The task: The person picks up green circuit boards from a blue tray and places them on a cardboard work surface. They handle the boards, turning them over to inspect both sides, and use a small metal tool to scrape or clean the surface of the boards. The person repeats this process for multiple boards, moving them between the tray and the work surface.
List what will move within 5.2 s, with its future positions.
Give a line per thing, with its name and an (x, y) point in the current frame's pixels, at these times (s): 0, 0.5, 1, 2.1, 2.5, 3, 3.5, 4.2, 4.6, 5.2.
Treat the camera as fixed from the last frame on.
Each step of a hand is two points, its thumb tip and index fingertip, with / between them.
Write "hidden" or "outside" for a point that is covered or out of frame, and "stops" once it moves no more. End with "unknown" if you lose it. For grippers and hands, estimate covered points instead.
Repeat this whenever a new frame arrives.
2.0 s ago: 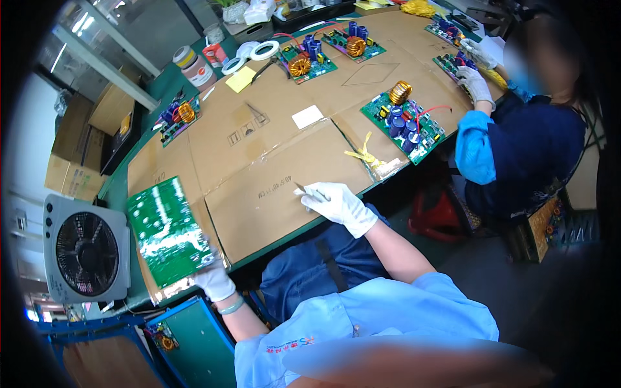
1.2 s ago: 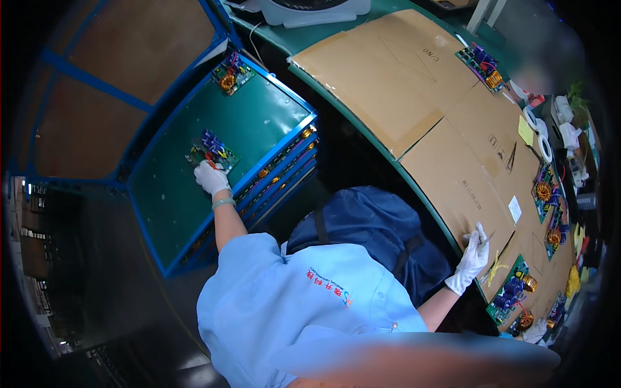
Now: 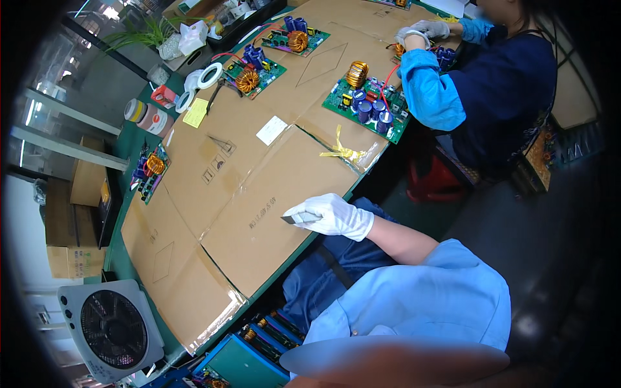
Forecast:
green circuit board with coil and capacitors: (368, 103) (368, 103) (368, 103) (368, 103) (368, 103) (368, 103) (361, 97) (355, 94) (257, 243) (265, 249)
small metal scraper blade: (297, 218) (296, 209) (297, 213) hidden hidden (326, 187) (378, 109) (391, 78) (293, 230) (329, 193)
left hand: (268, 293)/(263, 291) (277, 276)/(273, 271) (265, 286)/(261, 282) outside outside outside (160, 322)/(150, 322) (261, 250)/(259, 243) (222, 283)/(213, 277) (250, 267)/(234, 258)
right hand: (297, 223)/(291, 215) (297, 218)/(293, 209) (297, 221)/(289, 210) (323, 157)/(319, 149) (324, 157)/(321, 149) (319, 191)/(310, 182) (375, 121)/(382, 100) (364, 104)/(364, 83) (290, 238)/(260, 234) (315, 204)/(309, 199)

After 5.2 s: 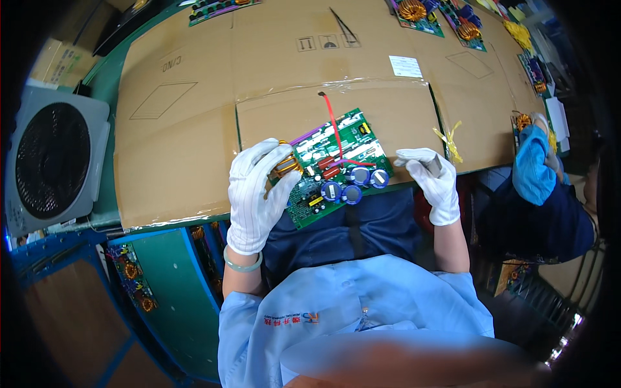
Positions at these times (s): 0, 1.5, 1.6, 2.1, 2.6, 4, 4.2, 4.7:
green circuit board with coil and capacitors: (330, 167) (328, 156) (324, 157) (326, 156) (327, 149) (314, 145) (318, 145) (323, 148)
small metal scraper blade: (427, 167) (392, 174) (388, 168) (392, 149) (395, 132) (375, 119) (375, 119) (388, 124)
left hand: (291, 174)/(285, 151) (256, 221)/(255, 206) (284, 176)/(245, 137) (320, 157)/(301, 106) (294, 132)/(286, 96) (280, 143)/(257, 98) (263, 136)/(247, 104) (264, 132)/(269, 133)
right hand: (407, 165)/(401, 154) (362, 192)/(370, 140) (363, 185)/(366, 138) (360, 172)/(363, 128) (361, 158)/(362, 116) (351, 150)/(356, 109) (351, 149)/(356, 109) (356, 154)/(358, 113)

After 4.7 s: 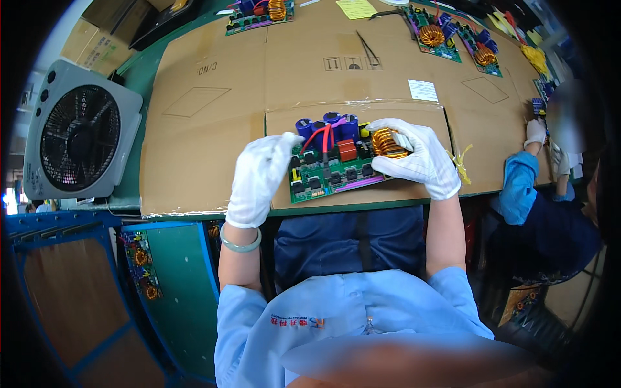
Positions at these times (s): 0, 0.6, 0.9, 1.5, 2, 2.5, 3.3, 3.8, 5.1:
small metal scraper blade: (402, 141) (398, 139) (395, 141) (402, 137) hidden hidden hidden hidden (447, 172)
left hand: (290, 138)/(294, 142) (311, 145)/(298, 164) (308, 148)/(295, 165) (264, 159)/(263, 149) (300, 170)/(290, 166) (319, 172)/(302, 157) (281, 167)/(283, 157) (288, 179)/(296, 169) (378, 220)/(380, 192)
right hand: (371, 166)/(376, 129) (374, 161)/(376, 129) (373, 161)/(376, 130) (377, 157)/(376, 128) (374, 158)/(380, 125) (376, 152)/(384, 120) (382, 143)/(382, 121) (385, 149)/(384, 124) (426, 161)/(423, 152)

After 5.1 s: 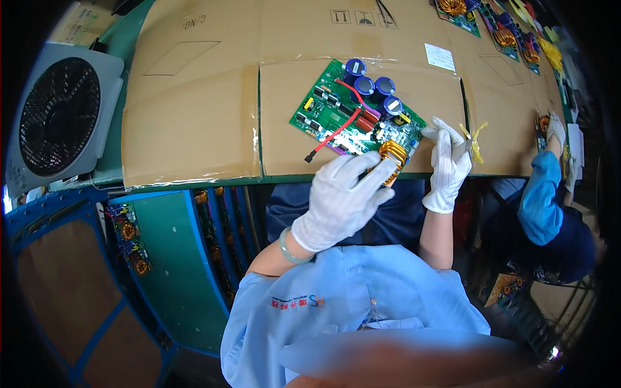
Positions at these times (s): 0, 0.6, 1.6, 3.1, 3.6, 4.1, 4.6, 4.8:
green circuit board with coil and capacitors: (358, 121) (327, 132) (182, 187) (116, 232) hidden hidden hidden hidden
small metal scraper blade: (460, 150) (451, 157) hidden hidden (459, 85) outside outside (438, 14)
left hand: (384, 194)/(391, 164) (298, 174)/(314, 151) (200, 222)/(183, 227) (126, 224)/(118, 226) (264, 122)/(265, 122) (263, 140)/(256, 140) stops
right hand: (439, 135)/(437, 124) (433, 140)/(430, 130) (444, 117)/(440, 107) (430, 121)/(427, 111) (463, 93)/(465, 81) (438, 0)/(452, 6) (429, 4)/(446, 7) (446, 11)/(459, 10)

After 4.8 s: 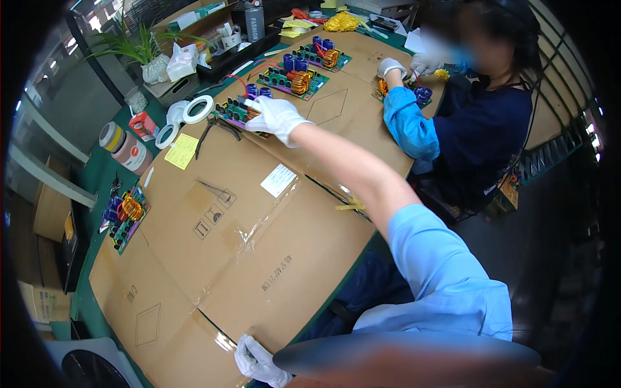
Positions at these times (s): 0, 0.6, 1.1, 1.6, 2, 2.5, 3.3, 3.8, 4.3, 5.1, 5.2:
green circuit board with coil and capacitors: (244, 113) (288, 287) (289, 286) (276, 302) (281, 297) (279, 311) (275, 304) (274, 309) stops
small metal scraper blade: (247, 142) (327, 277) (350, 264) (322, 294) (255, 244) (316, 260) (341, 269) (350, 264) (357, 266) (263, 259) (248, 272)
left hand: (244, 339)/(241, 338) (243, 351)/(225, 347) (306, 335)/(295, 331) (332, 316)/(296, 308) (312, 304)/(293, 307) (256, 304)/(243, 285) (279, 347)/(276, 343) (272, 351)/(265, 342) (271, 342)/(269, 338) (318, 311)/(293, 303) (317, 309)/(296, 301)
right hand: (249, 129)/(257, 112) (335, 291)/(308, 282) (343, 284)/(316, 253) (329, 313)/(308, 295) (267, 253)/(257, 243) (318, 274)/(305, 264) (333, 292)/(322, 294) (333, 289)/(327, 288) (339, 285)/(330, 280) (269, 274)/(259, 263) (258, 283)/(252, 267)

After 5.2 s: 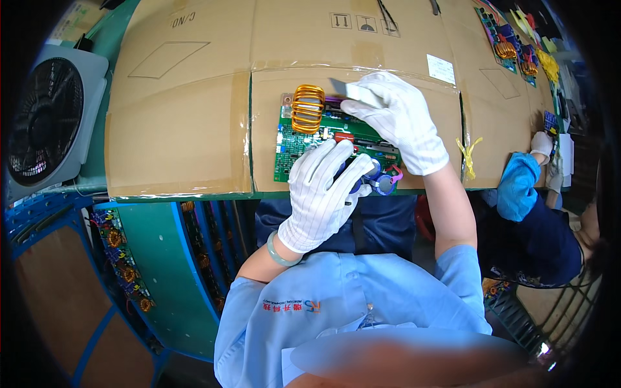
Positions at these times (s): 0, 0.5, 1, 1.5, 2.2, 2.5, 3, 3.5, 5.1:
green circuit board with coil and capacitors: (337, 142) (335, 143) (338, 143) (345, 154) (350, 153) (350, 154) (351, 156) (354, 153) (370, 140)
small metal scraper blade: (351, 91) (338, 85) (380, 75) (342, 96) (362, 92) (362, 105) (380, 99) (376, 104) (403, 99)
left hand: (364, 189)/(366, 162) (360, 186)/(368, 161) (361, 185)/(346, 150) (371, 186)/(357, 154) (371, 181)/(355, 146) (369, 180)/(353, 143) (368, 177)/(352, 142) (367, 175)/(353, 136) (354, 148)/(357, 119)
right hand: (348, 110)/(358, 92) (336, 102)/(347, 93) (364, 88)/(376, 83) (342, 115)/(348, 107) (360, 108)/(358, 100) (364, 118)/(369, 113) (377, 115)/(379, 110) (380, 119)/(384, 111) (406, 114)/(411, 113)

